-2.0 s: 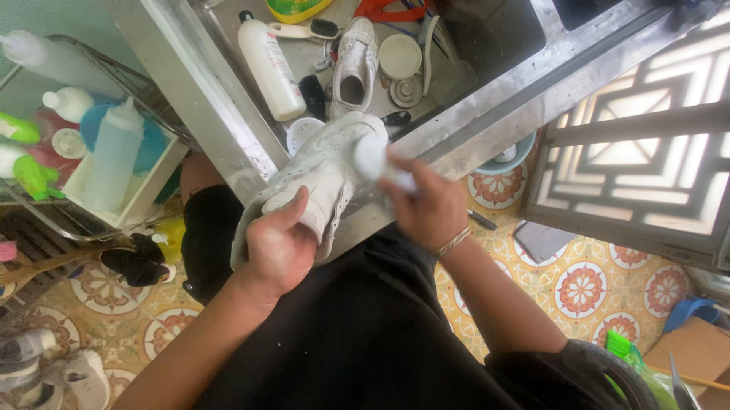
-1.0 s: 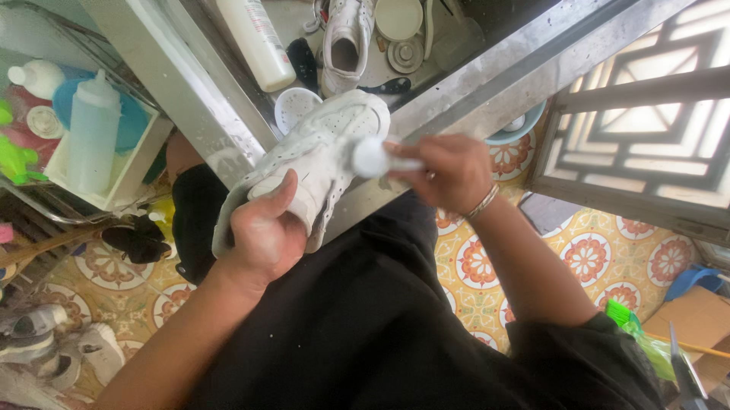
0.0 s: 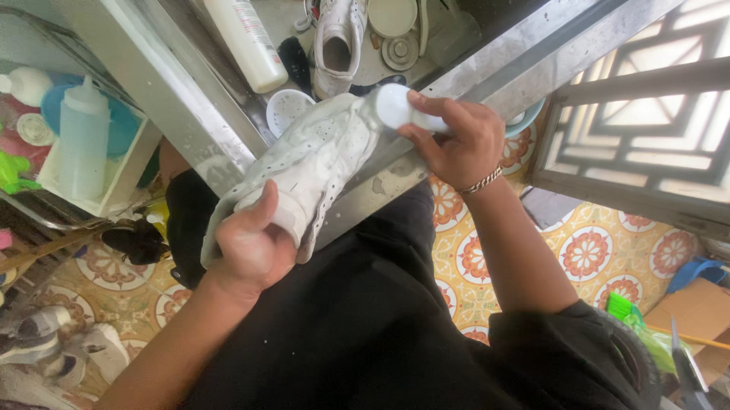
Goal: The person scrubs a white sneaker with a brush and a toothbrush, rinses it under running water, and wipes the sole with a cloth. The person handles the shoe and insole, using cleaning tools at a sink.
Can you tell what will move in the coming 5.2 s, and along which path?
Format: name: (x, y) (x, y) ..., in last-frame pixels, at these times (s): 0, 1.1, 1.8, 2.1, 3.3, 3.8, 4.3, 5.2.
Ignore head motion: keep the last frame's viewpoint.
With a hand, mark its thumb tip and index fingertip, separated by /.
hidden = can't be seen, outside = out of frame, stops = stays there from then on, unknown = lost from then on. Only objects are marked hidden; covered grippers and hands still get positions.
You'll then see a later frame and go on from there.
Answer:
white sneaker: (302, 169) (247, 141) (225, 140) (230, 141) (255, 157) (261, 169) (268, 143) (271, 141)
white scrub brush: (405, 110) (264, 185) (241, 198) (239, 213) (213, 245) (288, 159) (287, 199) (295, 211)
left hand: (266, 184)/(307, 148) (80, 143)/(200, 95) (54, 169)/(205, 99) (25, 159)/(202, 87) (116, 98)/(283, 98) (135, 113)/(270, 93) (306, 234)/(286, 177) (322, 235)/(300, 179)
right hand: (386, 135)/(403, 107) (286, 191)/(288, 157) (255, 206)/(257, 174) (250, 232)/(248, 188) (246, 248)/(227, 216) (290, 187)/(293, 154) (298, 217)/(300, 182) (314, 204)/(318, 171)

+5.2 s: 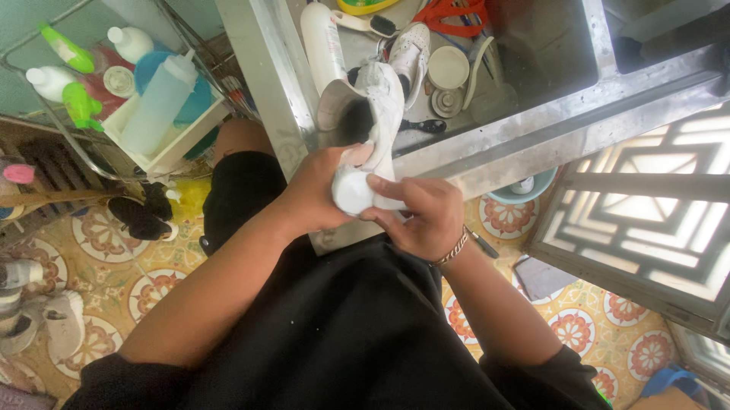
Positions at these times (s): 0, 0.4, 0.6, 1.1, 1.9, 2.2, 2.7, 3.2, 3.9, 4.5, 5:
white sneaker: (367, 128) (368, 135) (370, 126) (369, 131) (385, 127) (382, 122) (365, 121) (335, 123) (356, 129) (315, 139) (296, 145)
white scrub brush: (364, 194) (410, 143) (367, 196) (400, 184) (453, 173) (459, 161) (384, 159) (342, 171) (367, 192) (342, 171) (365, 146)
left hand: (388, 217)/(380, 165) (382, 217)/(375, 165) (384, 214)/(382, 159) (387, 213)/(379, 144) (401, 188)/(395, 135) (411, 181)/(405, 164) (333, 139)/(350, 116) (292, 149)/(312, 123) (314, 152)/(356, 132) (262, 167)/(290, 145) (223, 182)/(251, 158)
right hand: (380, 192)/(394, 163) (396, 167)/(413, 142) (377, 205)/(386, 177) (400, 198)/(415, 176) (438, 188)/(456, 172) (441, 180)/(460, 165) (382, 178)/(408, 154) (355, 185)/(373, 157) (378, 209)/(391, 174) (344, 188)/(358, 158) (356, 162)/(375, 140)

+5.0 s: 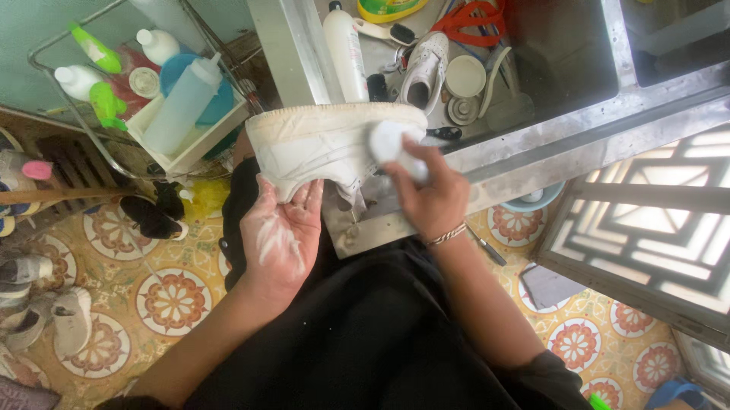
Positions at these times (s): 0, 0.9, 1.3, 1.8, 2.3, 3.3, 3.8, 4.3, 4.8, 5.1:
white sneaker: (328, 143) (330, 141) (342, 140) (376, 159) (353, 159) (337, 100) (322, 107) (317, 84) (313, 83) (274, 75)
white scrub brush: (396, 148) (410, 140) (473, 133) (428, 149) (404, 150) outside (432, 48) (401, 137) (370, 224) (366, 189)
left hand: (259, 176)/(285, 154) (264, 185)/(283, 162) (313, 168)/(328, 135) (361, 246)/(365, 236) (343, 122)/(338, 119) (282, 97)/(345, 94) (273, 103)/(326, 95) (270, 92)/(324, 80) (255, 71)/(312, 54) (254, 87)/(297, 70)
right hand: (386, 162)/(406, 142) (389, 160)/(410, 144) (468, 148)/(483, 132) (390, 197)/(404, 158) (382, 192)/(395, 151) outside unknown

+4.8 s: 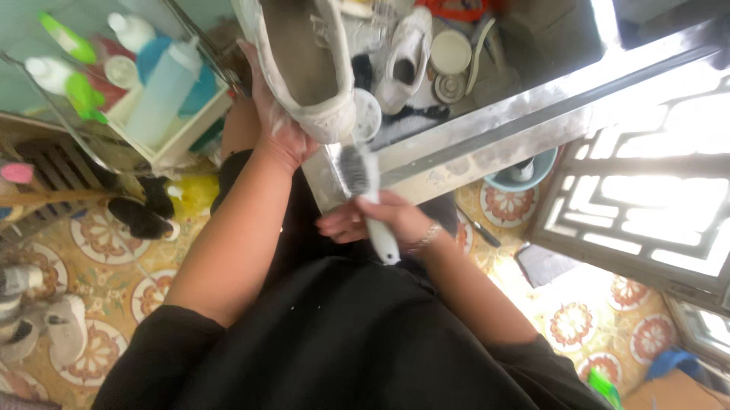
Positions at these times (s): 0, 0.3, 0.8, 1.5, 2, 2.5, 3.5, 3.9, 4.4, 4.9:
white sneaker: (302, 57) (263, 49) (372, 70) (386, 40) (388, 46) (380, 53) (427, 2) (446, 4) (400, 23) (422, 18)
white scrub brush: (367, 196) (361, 163) (431, 48) (428, 41) (428, 49) (422, 50) (458, 21) (478, 26) (448, 14) (465, 19)
left hand: (244, 46)/(300, 27) (244, 63)/(286, 43) (349, 48)/(365, 60) (370, 9)/(377, 13) (383, 14)/(378, 15) (382, 59)/(364, 22) (366, 13)/(375, 27) (382, 15)/(403, 20) (404, 24)/(405, 17) outside/(389, 29)
right hand: (363, 195)/(340, 208) (354, 153)/(323, 157) (401, 69)/(399, 65) (405, 69)/(401, 65) (405, 76)/(399, 76) (410, 76)/(403, 71) outside (482, 1)/outside (432, 8)/(415, 28) (432, 6)/(434, 24)

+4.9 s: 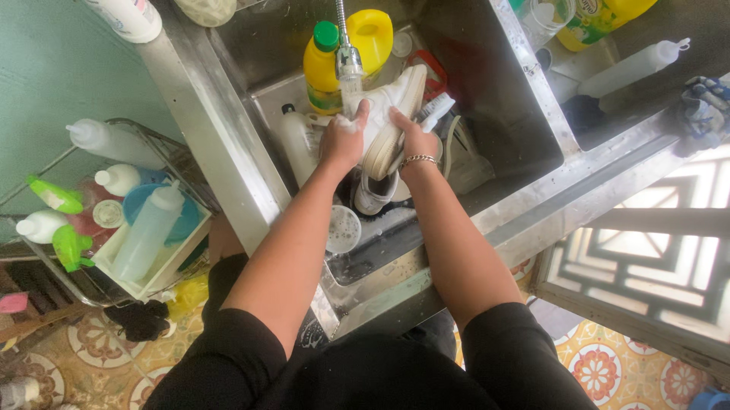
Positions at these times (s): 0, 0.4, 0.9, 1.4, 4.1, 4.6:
white sneaker: (388, 117) (410, 107) (378, 131) (378, 164) (388, 131) (362, 142)
white scrub brush: (430, 116) (456, 110) (424, 127) (426, 156) (440, 138) (428, 130)
left hand: (365, 102)/(358, 125) (370, 88)/(365, 103) (372, 106)/(367, 123) (350, 114)/(350, 112) unknown
right hand: (395, 111)/(401, 119) (413, 102)/(428, 104) (394, 116)/(388, 122) (406, 151)/(384, 153) (407, 120)/(398, 128) (412, 142)/(393, 147)

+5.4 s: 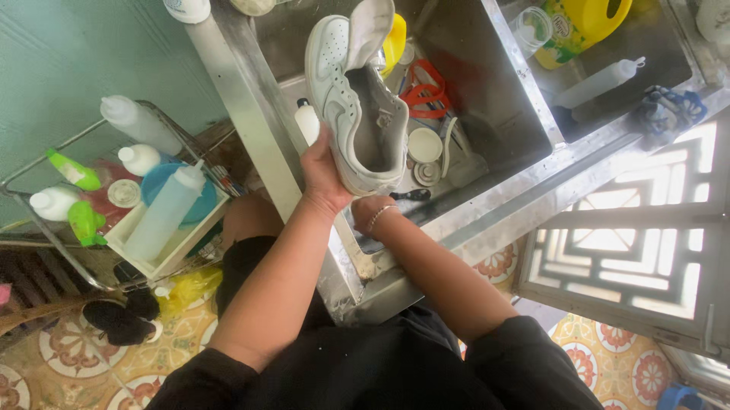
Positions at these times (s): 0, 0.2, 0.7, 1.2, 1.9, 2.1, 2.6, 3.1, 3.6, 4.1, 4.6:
white sneaker: (354, 108) (356, 109) (404, 128) (422, 157) (425, 162) (428, 162) (429, 163) (432, 161) stops
white scrub brush: (403, 178) (393, 196) (471, 194) (442, 198) (438, 196) (466, 182) (434, 214) (468, 194) (441, 203) (431, 211) (470, 194)
left hand: (324, 126)/(354, 114) (329, 115)/(352, 103) (397, 135)/(384, 113) (415, 150)/(419, 150) (416, 151)/(431, 162) (419, 153)/(433, 165) (419, 153)/(429, 162) stops
right hand: (361, 220)/(362, 216) (408, 217)/(399, 190) (474, 211)/(481, 191) (449, 210)/(450, 193) (443, 203)/(448, 192) (448, 199)/(456, 186) (453, 216)/(454, 199) (458, 214)/(459, 197) (446, 212)/(446, 196) (449, 212)/(450, 196) (455, 211)/(461, 194)

